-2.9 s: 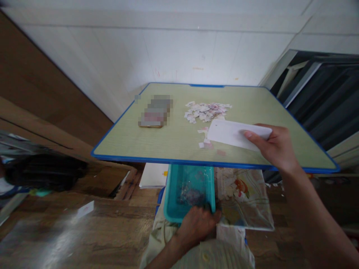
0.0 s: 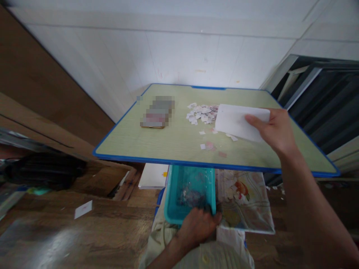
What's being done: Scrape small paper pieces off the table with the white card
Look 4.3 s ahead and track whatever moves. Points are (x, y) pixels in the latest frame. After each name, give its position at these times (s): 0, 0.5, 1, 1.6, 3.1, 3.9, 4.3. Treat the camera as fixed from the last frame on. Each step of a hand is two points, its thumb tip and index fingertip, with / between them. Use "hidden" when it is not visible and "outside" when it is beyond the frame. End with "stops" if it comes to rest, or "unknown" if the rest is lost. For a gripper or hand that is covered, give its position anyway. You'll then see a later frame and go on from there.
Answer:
white card: (241, 122) (244, 125) (254, 125) (253, 128) (253, 132) (254, 134) (253, 131)
right hand: (247, 118)/(249, 123) (250, 122)/(253, 127) (261, 122)/(260, 124) (259, 126)/(260, 130) (261, 132)/(265, 137) (261, 133)/(263, 138) (260, 131)/(262, 137)

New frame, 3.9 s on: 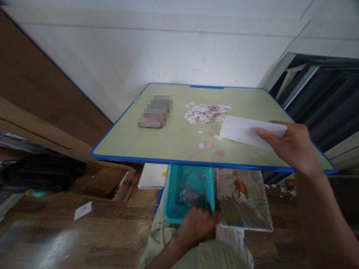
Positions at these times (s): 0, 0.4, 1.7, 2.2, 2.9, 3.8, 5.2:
white card: (252, 132) (251, 129) (236, 125) (221, 122) (226, 126) (226, 130) (242, 124)
right hand: (259, 132)/(261, 136) (258, 130)/(260, 135) (241, 124)/(244, 128) (227, 119)/(226, 125) (234, 125)/(231, 128) (231, 127)/(233, 133) (246, 119)/(248, 123)

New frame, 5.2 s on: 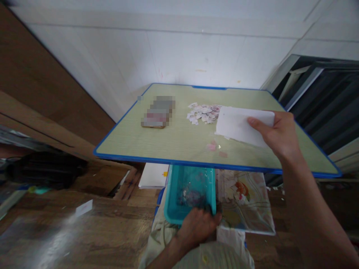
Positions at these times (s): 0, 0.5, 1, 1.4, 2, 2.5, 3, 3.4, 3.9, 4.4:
white card: (245, 125) (252, 128) (253, 149) (232, 139) (241, 130) (224, 132) (208, 128) (201, 131) (227, 131) (210, 134)
pink paper scraps: (215, 149) (215, 149) (215, 149) (215, 149) (215, 149) (215, 149) (208, 150) (207, 153) stops
right hand: (249, 120)/(250, 124) (263, 129)/(261, 130) (260, 151)/(258, 152) (241, 140)/(236, 144) (252, 132)/(248, 134) (233, 130)/(229, 132) (217, 126)/(215, 126) (208, 127)/(205, 127) (238, 129)/(235, 125) (220, 132)/(217, 130)

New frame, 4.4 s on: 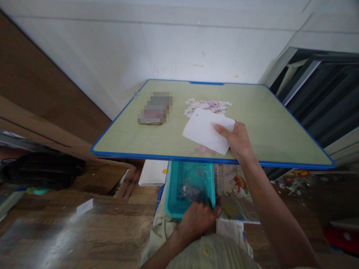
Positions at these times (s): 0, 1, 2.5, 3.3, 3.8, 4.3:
white card: (208, 130) (195, 134) (193, 139) (192, 139) (195, 129) (191, 144)
pink paper scraps: (203, 149) (196, 154) (188, 160) hidden hidden hidden
left hand: (213, 215)/(217, 210) (213, 215)/(216, 210) (212, 215)/(217, 210) (214, 220)/(218, 197) (215, 220)/(222, 194) (216, 222)/(223, 196)
right hand: (217, 127)/(215, 126) (203, 130)/(200, 130) (201, 134)/(197, 135) (202, 134)/(197, 135) (208, 126)/(202, 125) (200, 141)/(195, 140)

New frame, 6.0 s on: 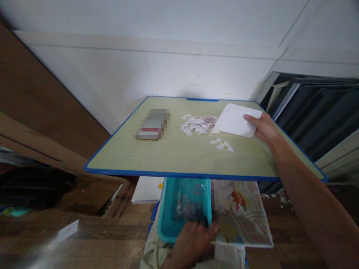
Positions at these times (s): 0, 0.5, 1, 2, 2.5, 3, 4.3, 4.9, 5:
white card: (238, 120) (237, 126) (231, 127) (236, 134) (238, 137) (244, 153) (243, 157) stops
small bunch of white paper scraps: (223, 144) (223, 144) (223, 144) (223, 144) (223, 144) (243, 171) (251, 175) (253, 179) (249, 182)
right hand: (246, 118)/(244, 116) (243, 122)/(242, 120) (239, 124)/(234, 122) (243, 129)/(237, 128) (246, 134)/(240, 132) (253, 150)/(250, 152) (251, 154)/(243, 152) (251, 154)/(247, 156) (251, 154)/(247, 156)

